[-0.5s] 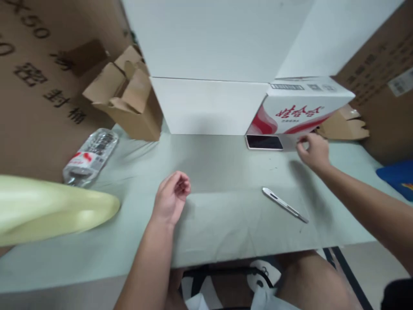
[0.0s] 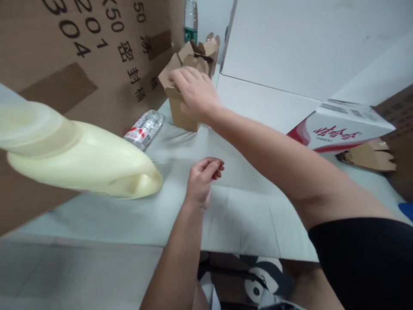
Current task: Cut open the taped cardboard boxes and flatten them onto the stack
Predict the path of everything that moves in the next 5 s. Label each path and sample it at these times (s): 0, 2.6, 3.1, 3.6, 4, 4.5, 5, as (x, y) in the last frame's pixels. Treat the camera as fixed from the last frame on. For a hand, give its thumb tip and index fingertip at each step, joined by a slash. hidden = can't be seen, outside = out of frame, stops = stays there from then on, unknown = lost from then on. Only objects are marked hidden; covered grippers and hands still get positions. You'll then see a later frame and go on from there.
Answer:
small brown taped cardboard box: (183, 96) (227, 166) (255, 163) (247, 164) (248, 163) (263, 165) (267, 166)
white utility knife: (313, 214) (313, 214) (313, 214) (313, 214) (307, 207) (325, 217) (361, 237)
right hand: (184, 94)/(173, 88) (305, 196)/(274, 191) (325, 208)/(304, 177) (310, 204)/(295, 183) (304, 211)/(302, 202) unknown

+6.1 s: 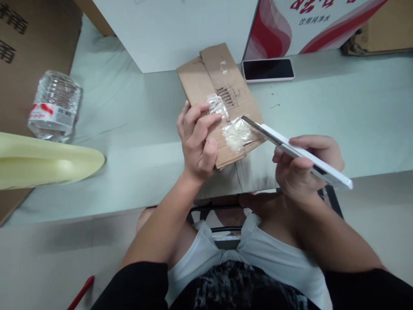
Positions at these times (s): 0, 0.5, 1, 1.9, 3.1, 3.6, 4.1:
small brown taped cardboard box: (221, 105) (222, 105) (223, 104) (228, 102) (203, 89) (224, 94) (221, 93)
white utility knife: (300, 154) (288, 158) (280, 157) (305, 166) (287, 148) stops
left hand: (213, 142)/(222, 121) (213, 142)/(223, 120) (213, 141)/(222, 121) (212, 147)/(219, 115) (160, 117)/(169, 117) (181, 117)/(174, 115) unknown
right hand: (295, 167)/(287, 146) (285, 156)/(275, 151) (267, 149)/(263, 150) (310, 156)/(286, 159) (238, 146)/(234, 128) (249, 135)/(250, 113) (239, 136)/(242, 120)

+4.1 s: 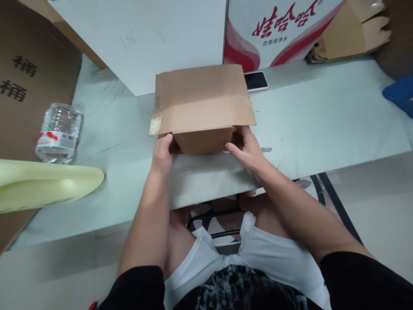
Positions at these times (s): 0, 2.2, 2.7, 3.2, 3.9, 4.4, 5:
small brown taped cardboard box: (203, 108) (199, 166) (212, 163) (219, 168) (188, 115) hidden hidden
right hand: (223, 143)/(226, 128) (235, 146)/(235, 116) (251, 125)/(260, 133) (254, 119)/(256, 136) (237, 136)/(234, 134) outside/(410, 75) outside

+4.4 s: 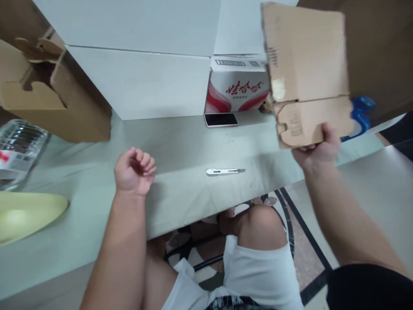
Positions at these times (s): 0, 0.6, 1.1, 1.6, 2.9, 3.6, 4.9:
small brown taped cardboard box: (307, 76) (334, 76) (299, 92) (277, 101) stops
left hand: (135, 147)/(133, 162) (123, 151)/(131, 169) (134, 151)/(135, 170) (130, 150)/(140, 166) (138, 156)/(168, 153) (111, 155)/(146, 154) unknown
right hand: (317, 122)/(309, 130) (323, 104)/(326, 106) unknown

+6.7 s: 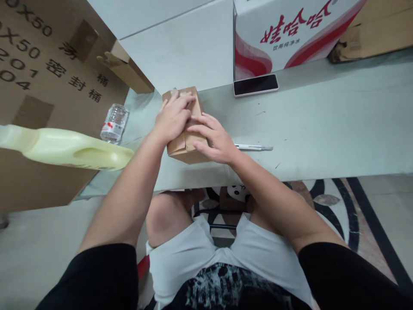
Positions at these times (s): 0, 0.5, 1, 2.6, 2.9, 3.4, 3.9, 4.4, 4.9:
small brown taped cardboard box: (185, 129) (170, 135) (186, 127) (246, 133) (245, 131) (244, 136) (244, 138) stops
white utility knife: (250, 147) (250, 147) (250, 147) (317, 69) (284, 76) (260, 91) (258, 94) (255, 100) (261, 101)
left hand: (187, 107)/(194, 96) (139, 127)/(139, 112) (180, 137)/(190, 133) (223, 106)/(224, 83) (222, 110)/(219, 94) (224, 110)/(217, 103) stops
right hand: (191, 145)/(185, 132) (196, 133)/(193, 139) (197, 125)/(188, 128) (334, 25)/(332, 62) (286, 48)/(284, 83) (259, 63)/(251, 94) (254, 70)/(248, 98) (238, 83)/(244, 103) (235, 89)/(248, 107)

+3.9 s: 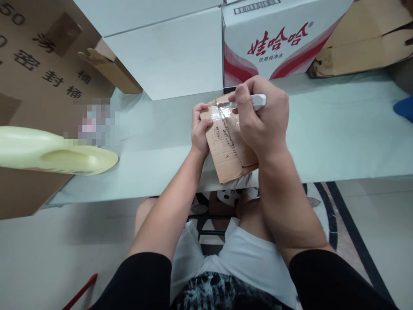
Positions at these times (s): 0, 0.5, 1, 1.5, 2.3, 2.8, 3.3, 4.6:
white utility knife: (241, 102) (239, 107) (244, 110) (270, 95) (266, 95) (247, 100) (249, 99) (252, 101)
left hand: (213, 118)/(205, 109) (213, 119)/(205, 108) (212, 118)/(205, 106) (212, 116)/(199, 100) (219, 129)/(200, 95) (240, 126)/(214, 97) (243, 128)/(216, 98) (241, 126)/(213, 102)
right hand: (236, 79)/(233, 105) (221, 91)/(228, 110) (218, 96)/(232, 114) (259, 64)/(253, 105) (256, 63)/(249, 104) (237, 80)/(239, 102) (239, 78)/(237, 100) (251, 81)/(237, 98)

